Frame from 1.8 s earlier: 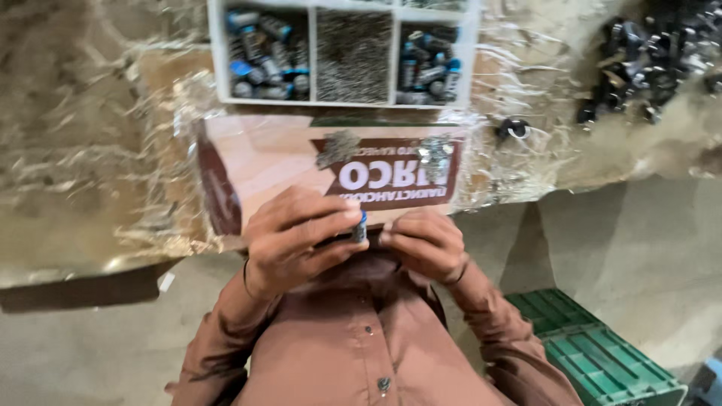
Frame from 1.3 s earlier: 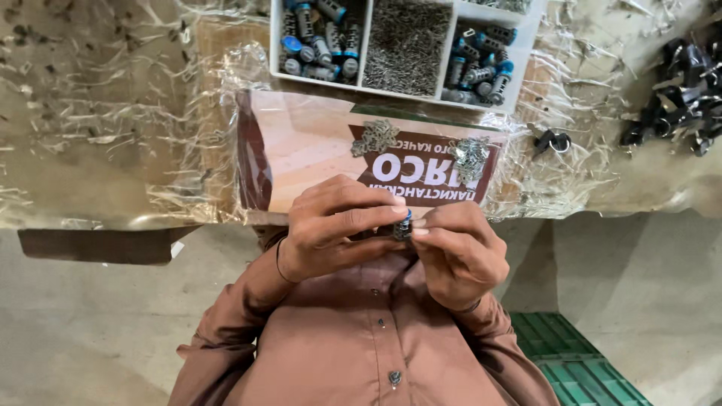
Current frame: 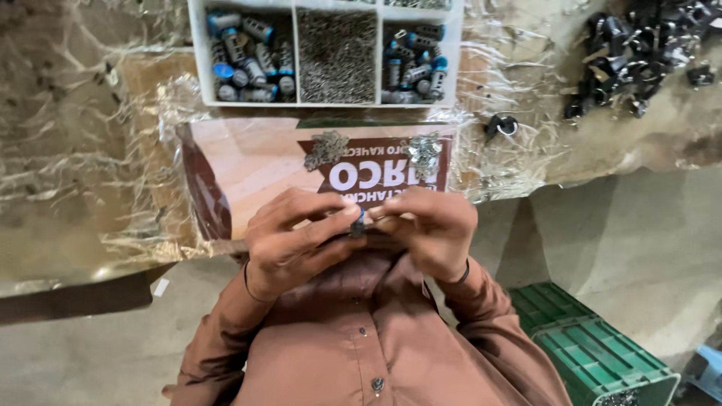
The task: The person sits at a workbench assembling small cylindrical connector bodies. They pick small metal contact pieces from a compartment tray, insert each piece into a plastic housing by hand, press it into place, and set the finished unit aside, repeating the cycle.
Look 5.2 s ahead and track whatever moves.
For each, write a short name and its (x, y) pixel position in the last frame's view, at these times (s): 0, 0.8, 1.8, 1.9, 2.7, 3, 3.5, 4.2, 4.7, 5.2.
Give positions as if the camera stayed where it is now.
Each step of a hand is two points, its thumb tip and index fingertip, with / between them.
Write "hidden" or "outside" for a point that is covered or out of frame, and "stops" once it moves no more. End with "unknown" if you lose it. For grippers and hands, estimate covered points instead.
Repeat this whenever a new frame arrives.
grey lock cylinder with blue cap: (359, 223) (302, 197) (258, 147) (256, 140) (266, 131) (288, 178) (301, 211) (315, 249) (187, 264) (179, 269)
left hand: (357, 237)/(354, 207) (305, 213)/(292, 186) (268, 159)/(247, 135) (264, 151)/(246, 127) (272, 153)/(251, 110) (290, 196)/(275, 160) (302, 220)/(296, 195) (313, 259)/(308, 238) (202, 273)/(172, 258) (194, 274)/(168, 262)
right hand: (386, 210)/(388, 199) (343, 192)/(344, 186) (296, 162)/(300, 129) (307, 162)/(307, 134) (323, 140)/(322, 131) (309, 176)/(312, 175) (327, 220)/(312, 214) (330, 244)/(331, 229) (240, 239)/(234, 227) (263, 260)/(250, 240)

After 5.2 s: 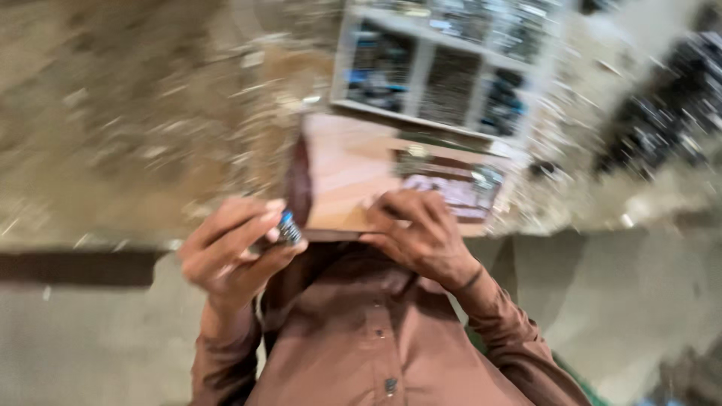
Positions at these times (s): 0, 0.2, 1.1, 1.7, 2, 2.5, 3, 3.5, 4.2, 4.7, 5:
grey lock cylinder with blue cap: (289, 228) (345, 249) (461, 264) (461, 268) (495, 293) (529, 304) (548, 313) (596, 343) (605, 369) (582, 353) (584, 363)
left hand: (305, 241)/(278, 214) (356, 263)/(338, 233) (452, 272)/(468, 249) (460, 284)/(473, 258) (494, 319)/(517, 297) (530, 324)/(581, 325) (552, 331)/(592, 335) (591, 366)/(643, 347) (590, 383)/(623, 361) (574, 361)/(591, 341) (577, 372)/(594, 353)
right hand: (372, 242)/(369, 210) (388, 262)/(378, 249) (477, 269)/(481, 267) (463, 270)/(465, 255) (492, 294)/(495, 275) (512, 302)/(514, 286) (535, 302)/(528, 288) (592, 331)/(586, 317) (607, 367)/(602, 347) (580, 341)/(603, 330) (535, 342)/(584, 291)

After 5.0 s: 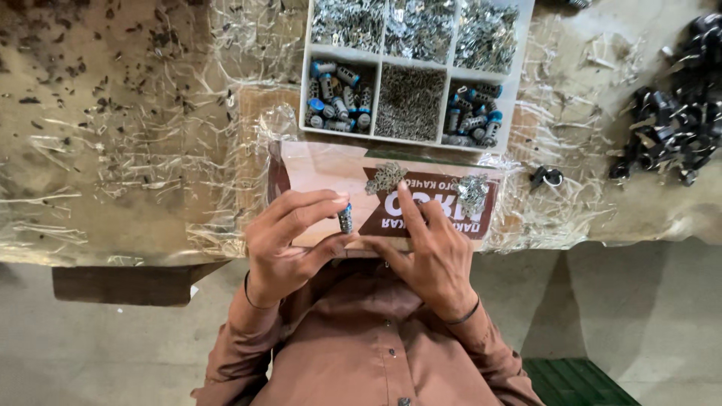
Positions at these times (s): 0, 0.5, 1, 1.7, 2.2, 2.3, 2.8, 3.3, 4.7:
grey lock cylinder with blue cap: (345, 218) (393, 243) (420, 261) (428, 261) (412, 249) (402, 247) (464, 265) (478, 272) (458, 276)
black-headed keys on a ring: (546, 177) (546, 177) (546, 177) (546, 177) (546, 177) (546, 177) (545, 241) (482, 258) (446, 252)
left hand: (353, 234)/(337, 201) (390, 258)/(392, 226) (413, 278)/(423, 246) (428, 278)/(436, 247) (401, 261)/(413, 247) (398, 254)/(401, 241) (459, 271)/(468, 260) (466, 276)/(483, 266) (458, 280)/(454, 269)
right hand: (373, 241)/(404, 190) (424, 262)/(426, 258) (431, 255)/(441, 256) (439, 263)/(444, 241) (510, 259)/(521, 240) (552, 238)/(576, 223) (575, 260)/(591, 260) (514, 282)/(516, 272) (473, 275)/(464, 254)

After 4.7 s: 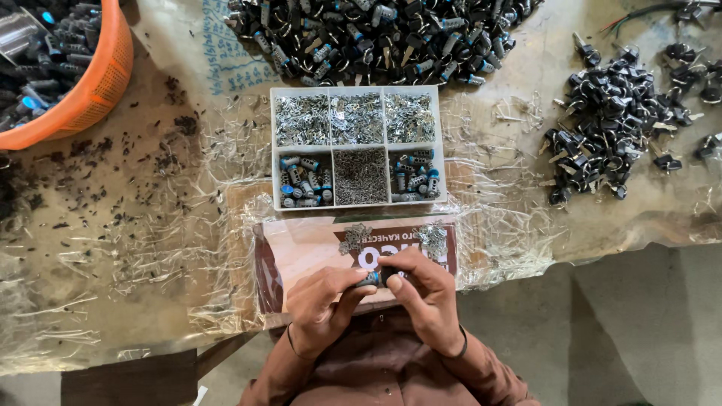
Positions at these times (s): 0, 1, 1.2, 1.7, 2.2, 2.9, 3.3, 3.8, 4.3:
grey lock cylinder with blue cap: (369, 279) (394, 286) (404, 295) (398, 306) (393, 300) (459, 272) (465, 298) (487, 342) (503, 363)
black-headed keys on a ring: (390, 275) (418, 279) (431, 285) (421, 305) (424, 295) (490, 270) (493, 294) (507, 330) (517, 344)
left hand: (373, 284)/(361, 272) (390, 294)/(376, 281) (403, 305)/(389, 291) (382, 312)/(380, 297) (376, 306)/(374, 294) (389, 370)/(405, 347) (410, 335)/(407, 319) (411, 335)/(421, 316) (436, 343)/(441, 329)
right hand: (390, 280)/(381, 264) (410, 285)/(414, 273) (424, 292)/(426, 278) (421, 298)/(414, 294) (409, 308)/(409, 289) (477, 282)/(480, 266) (485, 311)/(488, 296) (507, 355)/(510, 337) (525, 376)/(527, 358)

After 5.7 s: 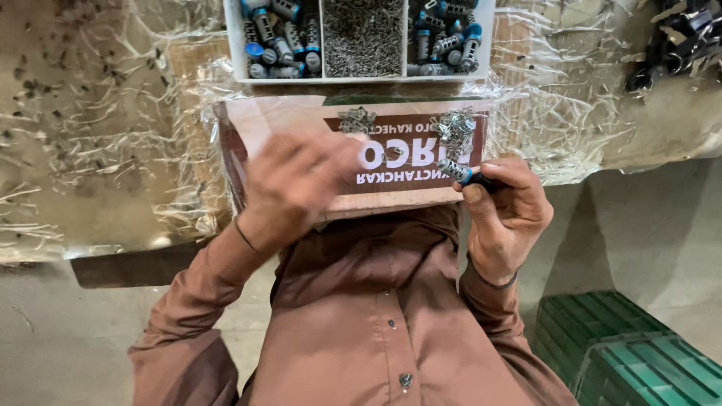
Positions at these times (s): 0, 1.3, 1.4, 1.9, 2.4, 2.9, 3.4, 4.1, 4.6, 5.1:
grey lock cylinder with blue cap: (456, 170) (394, 168) (388, 167) (374, 159) (363, 167) (335, 150) (368, 156) (371, 178) (364, 164) (360, 162)
black-headed keys on a ring: (484, 180) (425, 166) (418, 167) (407, 158) (402, 164) (455, 146) (410, 139) (410, 139) (410, 139) (413, 148)
left hand: (339, 161)/(365, 139) (395, 183)/(391, 145) (390, 182)/(380, 146) (368, 175)/(360, 132) (353, 175)/(358, 151) (334, 161)/(330, 135) (369, 170)/(361, 138) (370, 196)/(362, 149) (346, 175)/(346, 151) (357, 176)/(355, 147)
right hand: (468, 185)/(485, 168) (442, 165)/(421, 150) (434, 164)/(413, 151) (402, 170)/(407, 152) (388, 175)/(388, 154) (445, 146)/(455, 130) (408, 145)/(419, 131) (386, 184)/(379, 169) (388, 171)/(390, 162) (403, 153)/(421, 137)

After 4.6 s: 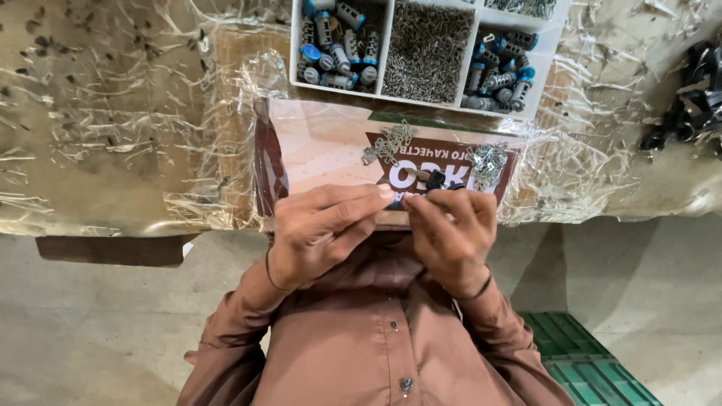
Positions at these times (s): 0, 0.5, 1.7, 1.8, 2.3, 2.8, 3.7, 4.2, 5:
grey lock cylinder with blue cap: (391, 202) (393, 204) (408, 228) (410, 230) (409, 234) (412, 228) (378, 193) (404, 213) (410, 202)
black-headed keys on a ring: (437, 180) (438, 192) (435, 227) (434, 229) (432, 230) (429, 223) (450, 186) (450, 180) (450, 180)
left hand: (376, 212)/(384, 194) (385, 214)/(393, 191) (404, 244)/(404, 214) (404, 243)/(407, 217) (398, 243)/(407, 222) (393, 237)/(405, 220) (370, 202)/(372, 188) (392, 228)/(401, 192) (389, 211)/(408, 180)
right hand: (408, 207)/(414, 201) (426, 193)/(446, 182) (434, 215)/(437, 208) (435, 212)/(437, 206) (430, 227)/(438, 216) (433, 224)/(446, 219) (447, 191)/(466, 176) (419, 224)/(422, 211) (414, 215)/(410, 205)

